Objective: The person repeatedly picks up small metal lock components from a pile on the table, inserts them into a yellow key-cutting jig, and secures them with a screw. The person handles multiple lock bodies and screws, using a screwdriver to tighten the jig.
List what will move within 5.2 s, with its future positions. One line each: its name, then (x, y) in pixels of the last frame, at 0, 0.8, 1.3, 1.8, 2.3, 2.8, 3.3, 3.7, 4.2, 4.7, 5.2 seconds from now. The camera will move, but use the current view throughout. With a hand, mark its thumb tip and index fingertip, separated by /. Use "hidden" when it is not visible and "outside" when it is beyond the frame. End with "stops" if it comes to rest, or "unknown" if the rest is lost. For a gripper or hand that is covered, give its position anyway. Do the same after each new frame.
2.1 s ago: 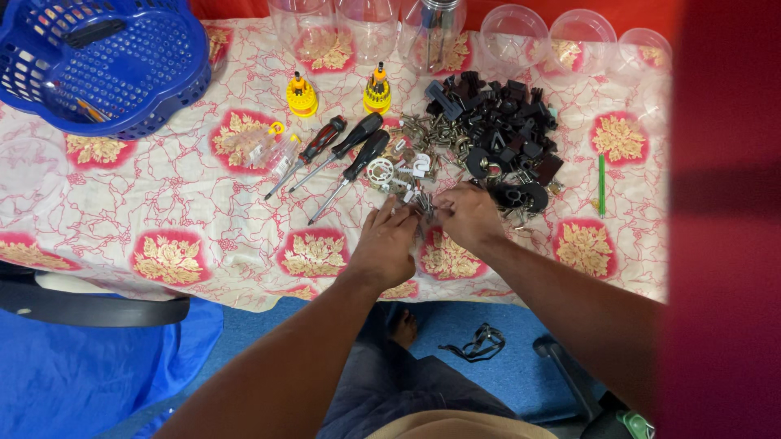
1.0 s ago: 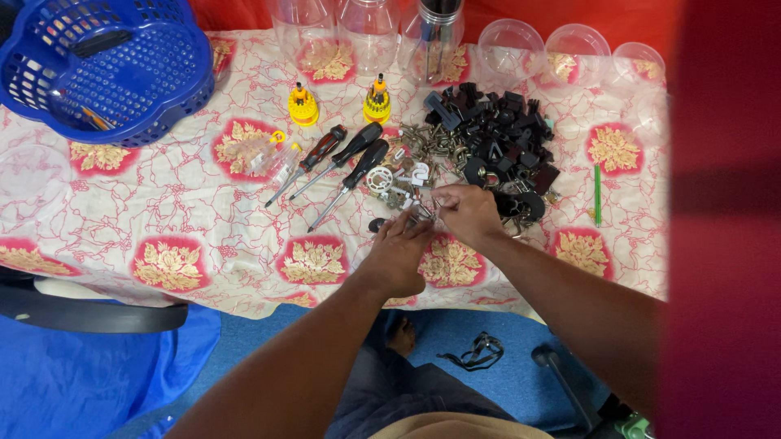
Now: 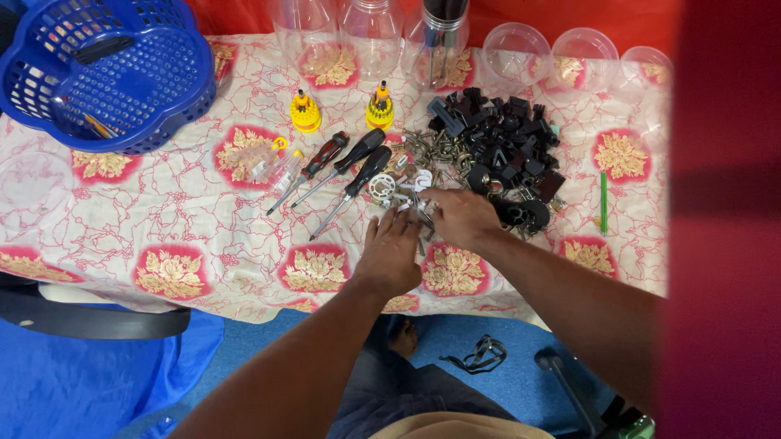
small bunch of metal screwdriver bits: hidden hidden hidden hidden hidden hidden hidden hidden hidden (419, 213) (424, 193)
left hand: (409, 263)/(415, 221) (392, 246)/(398, 225) (397, 248)/(403, 230) (405, 232)/(404, 220) (408, 221)/(405, 214) (415, 224)/(409, 212) (407, 226)/(398, 214) (405, 232)/(399, 221) (413, 236)/(404, 217) (411, 225)/(399, 217) (421, 195)/(416, 195)
right hand: (436, 212)/(421, 193) (429, 224)/(417, 218) (436, 222)/(421, 213) (424, 224)/(416, 217) (423, 224)/(426, 220) (422, 225)/(418, 216) (416, 226)/(427, 220) (420, 226)/(430, 220) (419, 229)/(425, 220) (423, 222)/(430, 217) (426, 207)/(430, 202)

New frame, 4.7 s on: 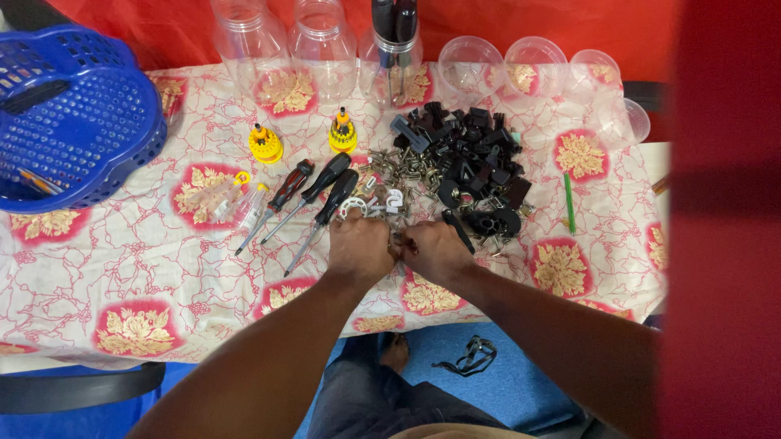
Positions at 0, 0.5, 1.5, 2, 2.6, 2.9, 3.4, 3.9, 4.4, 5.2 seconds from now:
small bunch of metal screwdriver bits: (397, 240) (399, 221) (397, 212) (397, 208) (404, 213) (399, 210) (395, 207) (399, 205) (393, 203) (369, 196)
left hand: (390, 254)/(377, 246) (397, 223)/(392, 224) (394, 217)/(395, 212) (402, 211)/(399, 206) (409, 218)/(416, 208) (402, 218)/(411, 205) (400, 215)/(407, 204) (408, 210)/(406, 198) (399, 212)/(404, 202) (372, 199)/(377, 198)
right hand: (402, 250)/(409, 244) (403, 236)/(407, 229) (407, 219)/(402, 213) (413, 213)/(409, 207) (420, 223)/(419, 215) (418, 218)/(417, 212) (416, 215)/(418, 213) (420, 214)/(422, 215) (410, 202)/(413, 209) (383, 199)/(385, 201)

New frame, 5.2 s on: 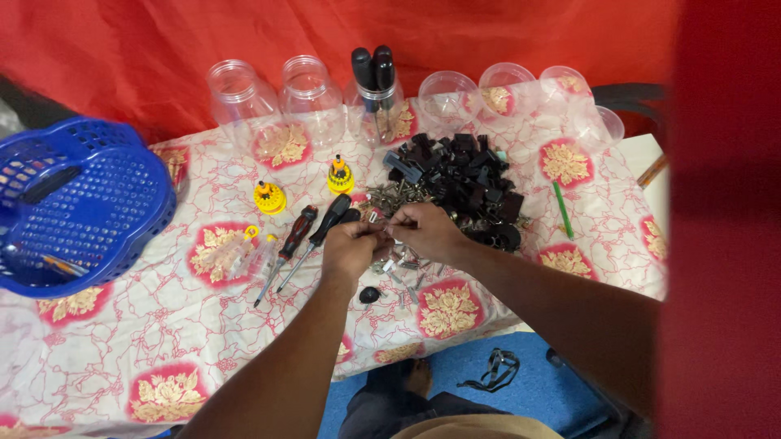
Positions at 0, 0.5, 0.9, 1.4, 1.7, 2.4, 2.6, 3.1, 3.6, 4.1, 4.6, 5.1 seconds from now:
small bunch of metal screwdriver bits: (377, 230) (351, 221) (341, 203) hidden hidden hidden hidden hidden hidden (338, 191) (339, 192) hidden
left hand: (381, 233)/(385, 231) (354, 224)/(358, 220) (342, 203)/(346, 200) (339, 194)/(342, 193) (338, 194)/(342, 192) (338, 196)/(342, 193) (338, 196)/(342, 193) (338, 194)/(342, 192) (338, 193)/(341, 191) (341, 194)/(344, 192) (345, 194)/(338, 190) (346, 195)/(329, 188)
right hand: (391, 231)/(393, 233) (374, 209)/(377, 208) (366, 165)/(366, 160) (348, 169)/(350, 163) (346, 167)/(346, 163) (347, 173)/(347, 166) (346, 170)/(345, 161) (347, 171)/(345, 162) (347, 173)/(345, 164) (345, 179)/(346, 170) (349, 187)/(349, 184) (353, 170)/(353, 163)

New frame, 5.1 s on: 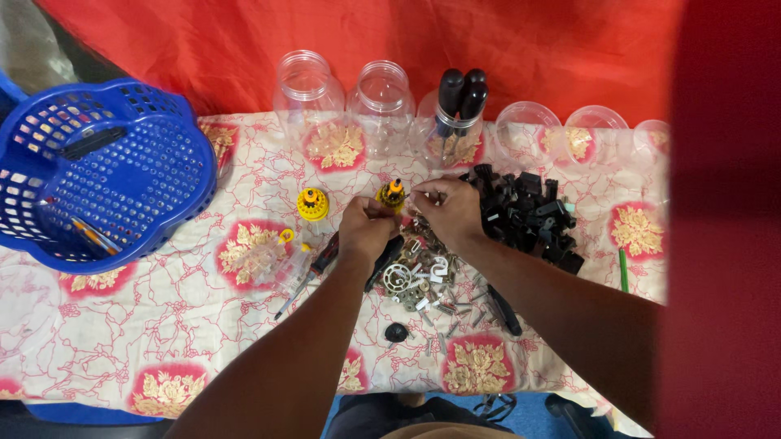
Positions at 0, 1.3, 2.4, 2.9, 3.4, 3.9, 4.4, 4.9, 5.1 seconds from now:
small bunch of metal screwdriver bits: hidden hidden hidden (399, 219) (405, 217) (408, 193) (409, 192) hidden hidden
left hand: (399, 219)/(382, 207) (394, 217)/(379, 191) (394, 215)/(373, 189) (396, 220)/(390, 213) (395, 217)/(399, 211) (390, 210)/(378, 206) (390, 213)/(381, 185) stops
right hand: (416, 197)/(416, 189) (409, 198)/(409, 189) (411, 196)/(410, 189) (409, 215)/(405, 217) (416, 214)/(406, 210) (418, 196)/(418, 191) (411, 199)/(413, 190) (405, 201)/(406, 191) (405, 201)/(406, 192)

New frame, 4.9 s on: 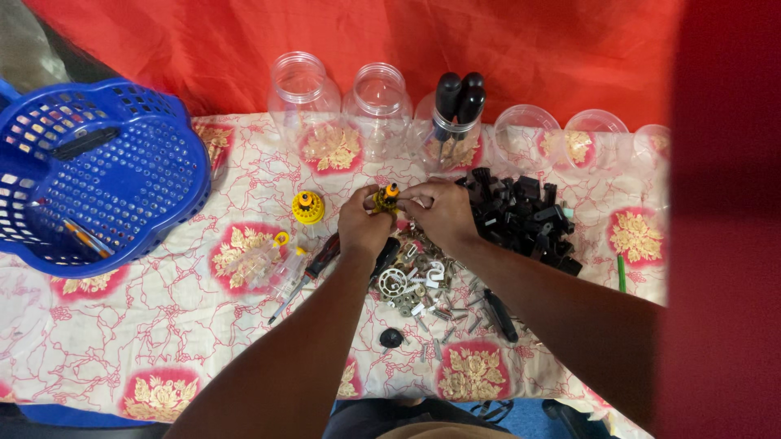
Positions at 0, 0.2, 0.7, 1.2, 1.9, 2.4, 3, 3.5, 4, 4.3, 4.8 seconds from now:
left hand: (388, 216)/(378, 189) (392, 214)/(380, 189) (393, 217)/(381, 190) (392, 216)/(378, 188) (388, 220)/(375, 191) (388, 218)/(374, 191) (388, 220)/(374, 191) (384, 222)/(365, 189) (381, 230)/(365, 189) (383, 245)/(365, 205) (401, 286)/(392, 253)
right hand: (402, 204)/(403, 193) (402, 204)/(403, 195) (421, 201)/(414, 174) (408, 195)/(409, 183) (407, 192)/(409, 167) (406, 197)/(409, 164) (411, 202)/(410, 162) (412, 216)/(412, 175) (412, 225)/(420, 198) (430, 234)/(428, 228) (452, 285)/(442, 272)

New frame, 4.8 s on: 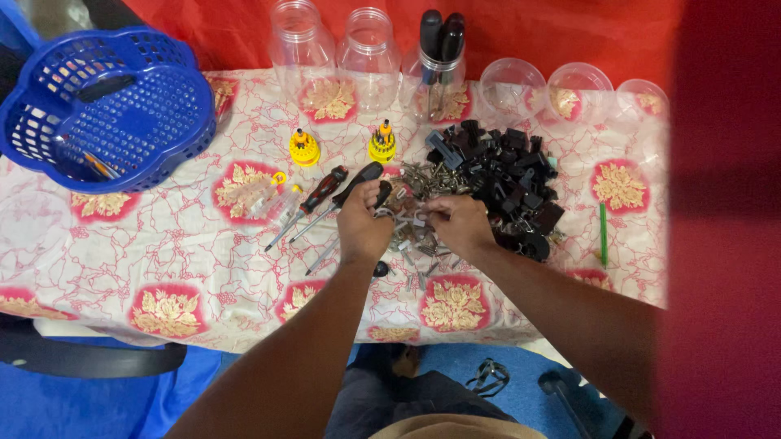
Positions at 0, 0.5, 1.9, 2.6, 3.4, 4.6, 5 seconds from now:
small metal screwdriver bit: hidden hidden hidden hidden (415, 197) (393, 137) (390, 135)
left hand: (386, 216)/(378, 186) (401, 260)/(389, 232) (412, 275)/(409, 248) (395, 249)/(393, 225) (414, 211)/(412, 196) (377, 174)/(376, 162) (381, 171)/(381, 161)
right hand: (433, 216)/(425, 205) (452, 255)/(445, 240) (450, 261)/(451, 256) (444, 251)/(437, 245) (418, 201)/(415, 204) (397, 140)/(398, 136) (392, 138)/(405, 123)

